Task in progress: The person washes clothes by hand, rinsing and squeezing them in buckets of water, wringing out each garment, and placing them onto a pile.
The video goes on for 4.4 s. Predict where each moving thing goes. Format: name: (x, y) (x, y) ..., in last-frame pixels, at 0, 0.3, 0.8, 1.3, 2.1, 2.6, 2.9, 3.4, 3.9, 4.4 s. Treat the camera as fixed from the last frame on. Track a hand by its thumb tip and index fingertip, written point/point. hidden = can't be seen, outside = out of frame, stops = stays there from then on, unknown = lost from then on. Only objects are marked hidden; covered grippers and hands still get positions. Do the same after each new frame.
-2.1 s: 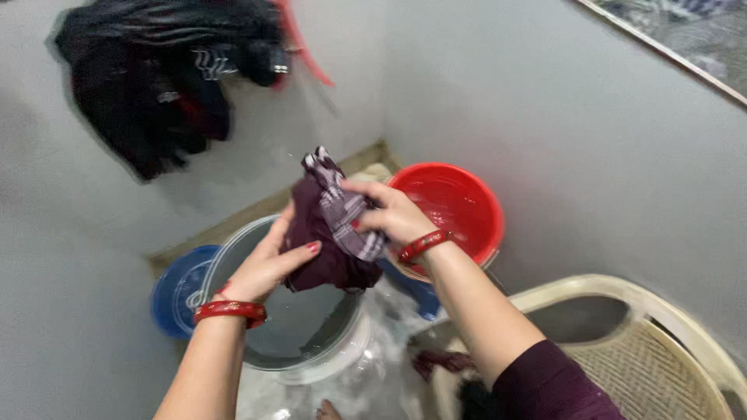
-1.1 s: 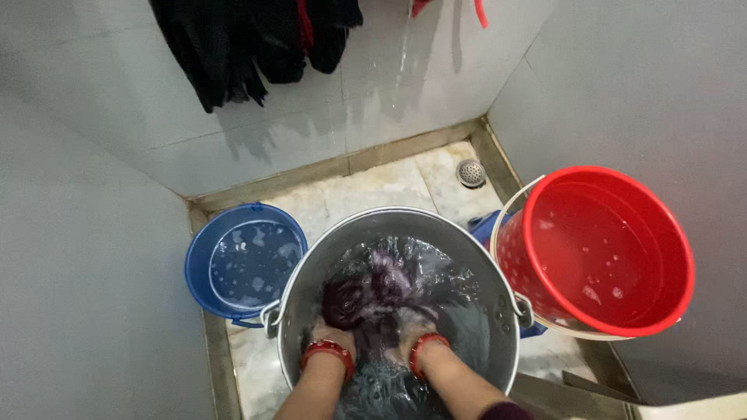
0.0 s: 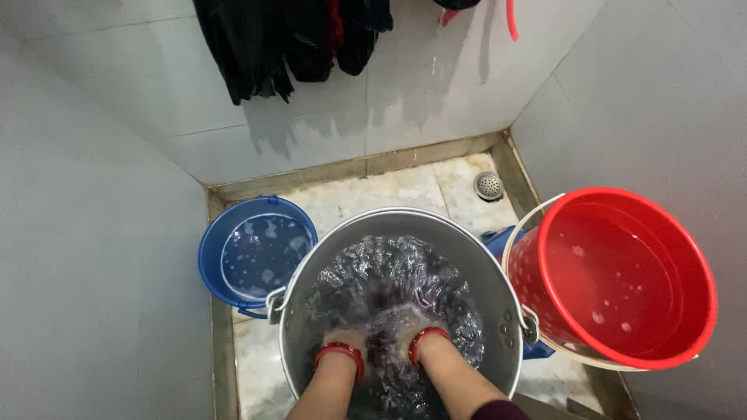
maroon garment with white checked stripes: (388, 321) (384, 318) (368, 273) (377, 260) (387, 310) (388, 310) (385, 331) (361, 347) (317, 197) outside
left hand: (363, 364)/(351, 339) (340, 303)/(331, 297) (261, 153)/(267, 153) (254, 203)/(239, 145) (327, 378)/(347, 265) (368, 365)/(361, 323) (342, 313)/(333, 311) outside (340, 354)/(258, 189) outside
right hand: (408, 352)/(411, 343) (437, 288)/(443, 266) (478, 226)/(472, 186) (469, 224)/(467, 201) (454, 293)/(430, 269) (426, 339)/(421, 324) (452, 316)/(419, 306) (402, 170)/outside unknown

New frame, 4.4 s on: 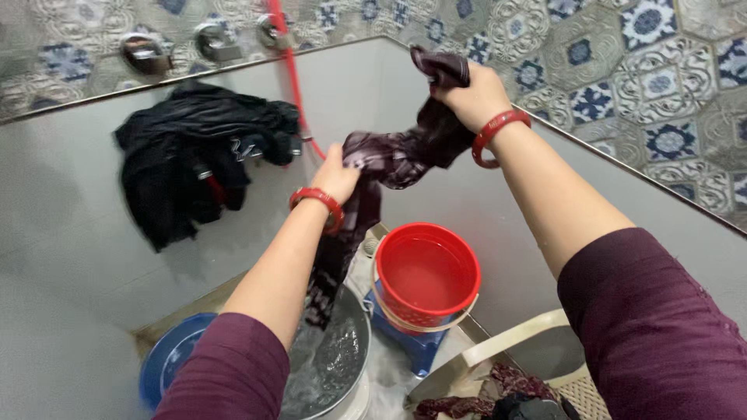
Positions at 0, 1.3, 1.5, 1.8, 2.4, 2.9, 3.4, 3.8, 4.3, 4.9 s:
maroon garment with white checked stripes: (391, 161) (426, 282) (445, 251) (460, 215) (363, 180) (204, 139) (229, 143) (217, 151) (214, 151) (213, 144)
left hand: (354, 167)/(343, 147) (411, 319)/(405, 285) (432, 310)/(406, 268) (438, 265)/(430, 256) (313, 215)/(313, 203) (201, 150)/(159, 128) (215, 145)/(156, 137) (185, 194)/(170, 191) (161, 171)/(153, 158) (168, 162)/(145, 130)
right hand: (436, 87)/(442, 73) (430, 318)/(429, 317) (442, 258)/(437, 259) (468, 207)/(460, 208) (411, 177)/(406, 184) (277, 111)/(294, 109) (254, 160)/(266, 126) (217, 162)/(237, 129) (214, 150)/(248, 133) (248, 153)/(258, 121)

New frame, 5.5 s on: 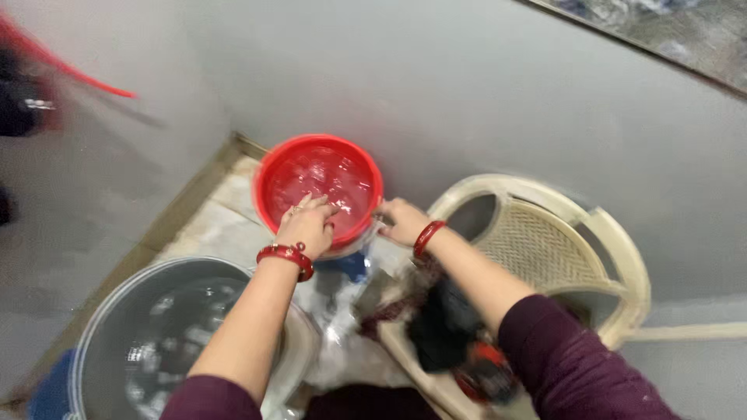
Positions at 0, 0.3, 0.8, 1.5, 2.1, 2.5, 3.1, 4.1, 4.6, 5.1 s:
red, black and grey patterned garment: (488, 367) (488, 367) (506, 372) (530, 350) (463, 193) (212, 248) (199, 323) (209, 331) (247, 310) (209, 343)
left hand: (325, 225)/(333, 205) (427, 277)/(434, 264) (454, 342)/(468, 332) (480, 362)/(472, 294) (442, 203)/(428, 170) (147, 272)/(136, 240) (178, 393)/(144, 360) (164, 399)/(148, 366) (178, 396)/(159, 364) (167, 401)/(149, 370)
right hand: (381, 231)/(373, 208) (493, 267)/(483, 250) (491, 385)/(491, 336) (554, 341)/(555, 323) (565, 158)/(543, 102) (208, 217)/(147, 156) (256, 355)/(197, 333) (224, 349)/(166, 341) (257, 343)/(237, 346) (204, 304)/(151, 305)

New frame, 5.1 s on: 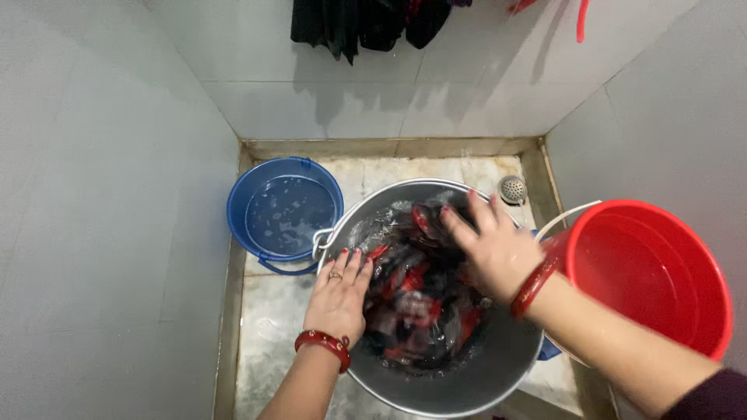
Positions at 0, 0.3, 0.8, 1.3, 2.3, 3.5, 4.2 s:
red, black and grey patterned garment: (418, 292) (419, 293) (408, 298) (398, 307) (414, 289) (486, 246) (522, 206)
left hand: (351, 295)/(365, 257) (356, 301)/(370, 253) (351, 296)/(369, 253) (347, 291)/(363, 251) (348, 303)/(363, 265) (360, 187)/(378, 183) (487, 173)/(396, 27)
right hand: (471, 269)/(443, 220) (409, 329)/(388, 282) (424, 273)/(428, 263) (413, 322)/(402, 279) (401, 331)/(399, 320) outside outside

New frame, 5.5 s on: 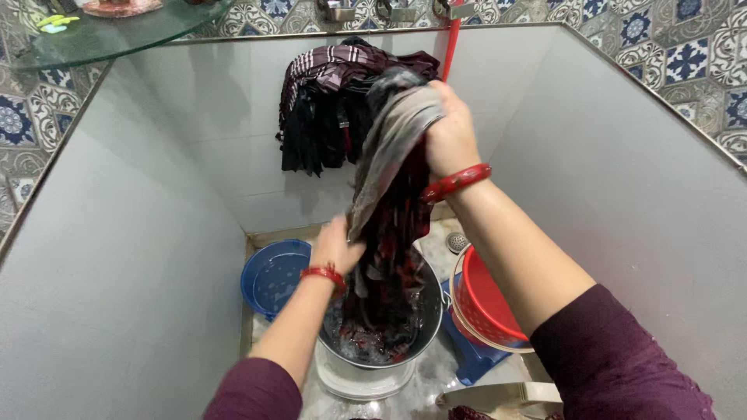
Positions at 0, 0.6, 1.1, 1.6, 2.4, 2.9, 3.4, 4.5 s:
red, black and grey patterned garment: (388, 216) (373, 256) (376, 154) (390, 258) (371, 180) (403, 213) (381, 291) (378, 328)
left hand: (362, 243)/(352, 220) (388, 139)/(394, 113) (389, 292)/(334, 228) (339, 281)/(318, 259) (383, 284)/(317, 212) (349, 264)/(328, 250) (363, 289)/(363, 247) (365, 320)/(349, 299)
right hand: (410, 108)/(407, 112) (358, 210)/(364, 184) outside (419, 162)/(416, 161) outside (473, 125)/(480, 107) (396, 284)/(411, 256) (393, 327)/(390, 315)

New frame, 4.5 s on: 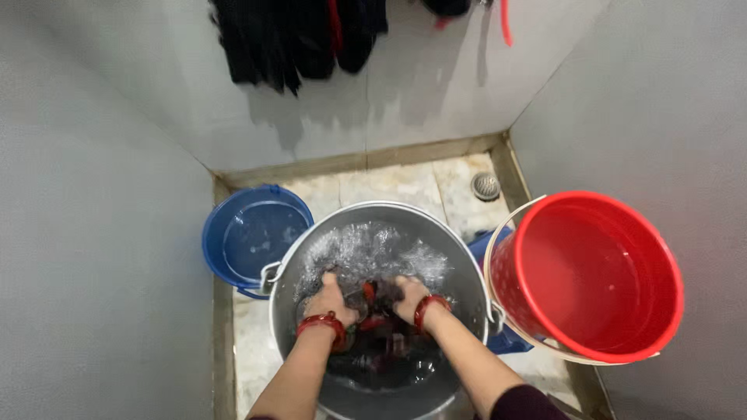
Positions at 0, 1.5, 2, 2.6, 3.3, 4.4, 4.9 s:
red, black and grey patterned garment: (376, 321) (442, 176) (347, 240) (709, 164) (593, 277) (530, 278) (568, 281)
left hand: (355, 319)/(332, 282) (345, 215)/(330, 201) (337, 195)/(318, 185) outside (560, 261)/(572, 228) (521, 260)/(527, 235) (507, 299)/(478, 251)
right hand: (397, 316)/(393, 294) (658, 61)/(549, 84) (429, 233)/(385, 253) outside/(702, 214) (590, 324)/(611, 277) (524, 318)/(514, 287) (604, 326)/(583, 297)

